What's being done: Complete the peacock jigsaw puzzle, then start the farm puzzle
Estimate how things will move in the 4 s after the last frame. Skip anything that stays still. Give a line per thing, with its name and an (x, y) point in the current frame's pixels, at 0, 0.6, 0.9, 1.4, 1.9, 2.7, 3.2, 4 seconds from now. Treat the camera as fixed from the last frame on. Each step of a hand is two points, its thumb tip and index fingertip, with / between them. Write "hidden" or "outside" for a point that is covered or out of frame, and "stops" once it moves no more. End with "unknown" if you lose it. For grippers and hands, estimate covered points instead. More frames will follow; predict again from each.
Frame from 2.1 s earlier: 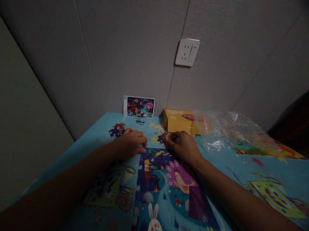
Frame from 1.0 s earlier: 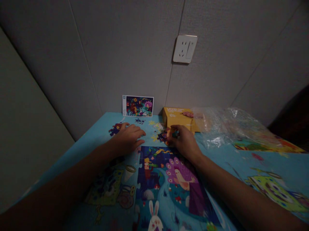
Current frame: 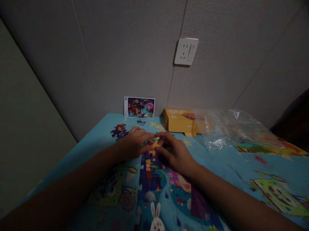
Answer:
partly assembled peacock puzzle: (171, 193) (172, 195) (180, 193) (181, 189) (181, 187) stops
orange and red puzzle piece: (155, 142) (140, 133) (132, 121) (140, 133) stops
purple puzzle piece with orange moon: hidden (131, 147) (131, 147) (131, 147) (137, 145) (143, 145) (145, 148) (146, 151)
left hand: (152, 148)/(155, 139) (140, 128)/(139, 129) (130, 119)/(130, 118) (137, 137)/(129, 137) (142, 148)/(130, 146) (140, 147)/(141, 138) (139, 150)/(146, 142) (144, 152)/(146, 146)
right hand: (159, 147)/(156, 136) (145, 209)/(139, 187) (150, 198)/(148, 185) (152, 181)/(151, 175) (158, 143)/(166, 155) (158, 153)/(155, 152) stops

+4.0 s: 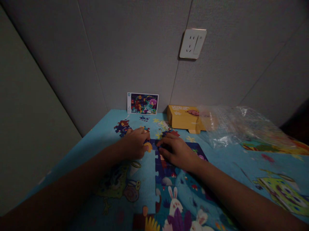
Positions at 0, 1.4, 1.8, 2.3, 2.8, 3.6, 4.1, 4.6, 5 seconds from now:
right hand: (162, 149)/(157, 146) (160, 153)/(152, 151) stops

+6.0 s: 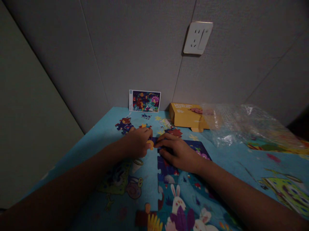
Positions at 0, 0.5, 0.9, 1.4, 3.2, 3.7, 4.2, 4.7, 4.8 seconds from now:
left hand: (148, 145)/(151, 140) (148, 145)/(151, 140) (148, 144)/(150, 140) (129, 111)/(127, 119) unknown
right hand: (162, 151)/(154, 149) (173, 145)/(161, 143) (175, 143)/(166, 142) (176, 142)/(167, 142) unknown

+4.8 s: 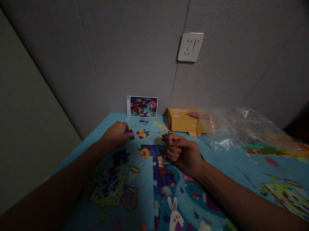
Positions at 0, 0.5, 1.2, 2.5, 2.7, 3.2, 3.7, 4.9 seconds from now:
dark purple puzzle piece: (129, 134) (133, 139) (131, 129) (150, 160) (149, 162) (149, 163) stops
left hand: (133, 134)/(127, 129) (129, 124)/(129, 127) (134, 127)/(132, 127) (148, 156)/(147, 154) (147, 154)/(144, 155) (147, 163)/(144, 156) (146, 163)/(143, 156) (148, 159)/(143, 156)
right hand: (172, 146)/(172, 145) (171, 147)/(172, 145) (170, 147)/(170, 147) (154, 158)/(150, 154) (154, 161)/(150, 159) (154, 162)/(150, 158) (157, 164)/(151, 159) (157, 165)/(154, 162)

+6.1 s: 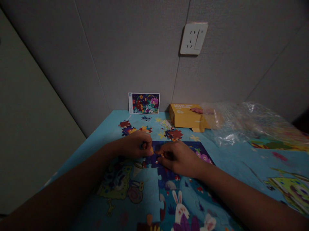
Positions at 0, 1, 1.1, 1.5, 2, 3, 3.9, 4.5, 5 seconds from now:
left hand: (152, 154)/(146, 152) (151, 168)/(149, 152) (150, 171)/(149, 152) (152, 164)/(148, 152) (153, 157)/(148, 152) (153, 154)/(148, 152) (151, 156)/(148, 153) (152, 154)/(148, 152) (153, 154)/(149, 152)
right hand: (161, 160)/(159, 160) (158, 165)/(157, 158) (156, 169)/(157, 158) (155, 166)/(158, 155) (155, 167)/(162, 160) (155, 166)/(161, 160) (155, 167)/(160, 159) (157, 165)/(156, 160) (158, 162)/(155, 156)

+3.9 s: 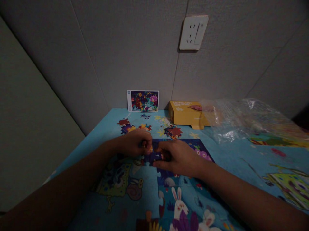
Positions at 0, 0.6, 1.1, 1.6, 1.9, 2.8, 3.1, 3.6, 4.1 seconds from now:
left hand: (151, 154)/(147, 151) (151, 152)/(147, 150) (152, 151)/(148, 150) (152, 150)/(148, 150) (152, 150)/(147, 149) (146, 148)/(147, 149) stops
right hand: (155, 165)/(160, 157) (156, 162)/(156, 158) (157, 159)/(154, 154) (157, 159)/(154, 154) (163, 157)/(155, 155) (163, 157)/(159, 157) (163, 156)/(156, 154) stops

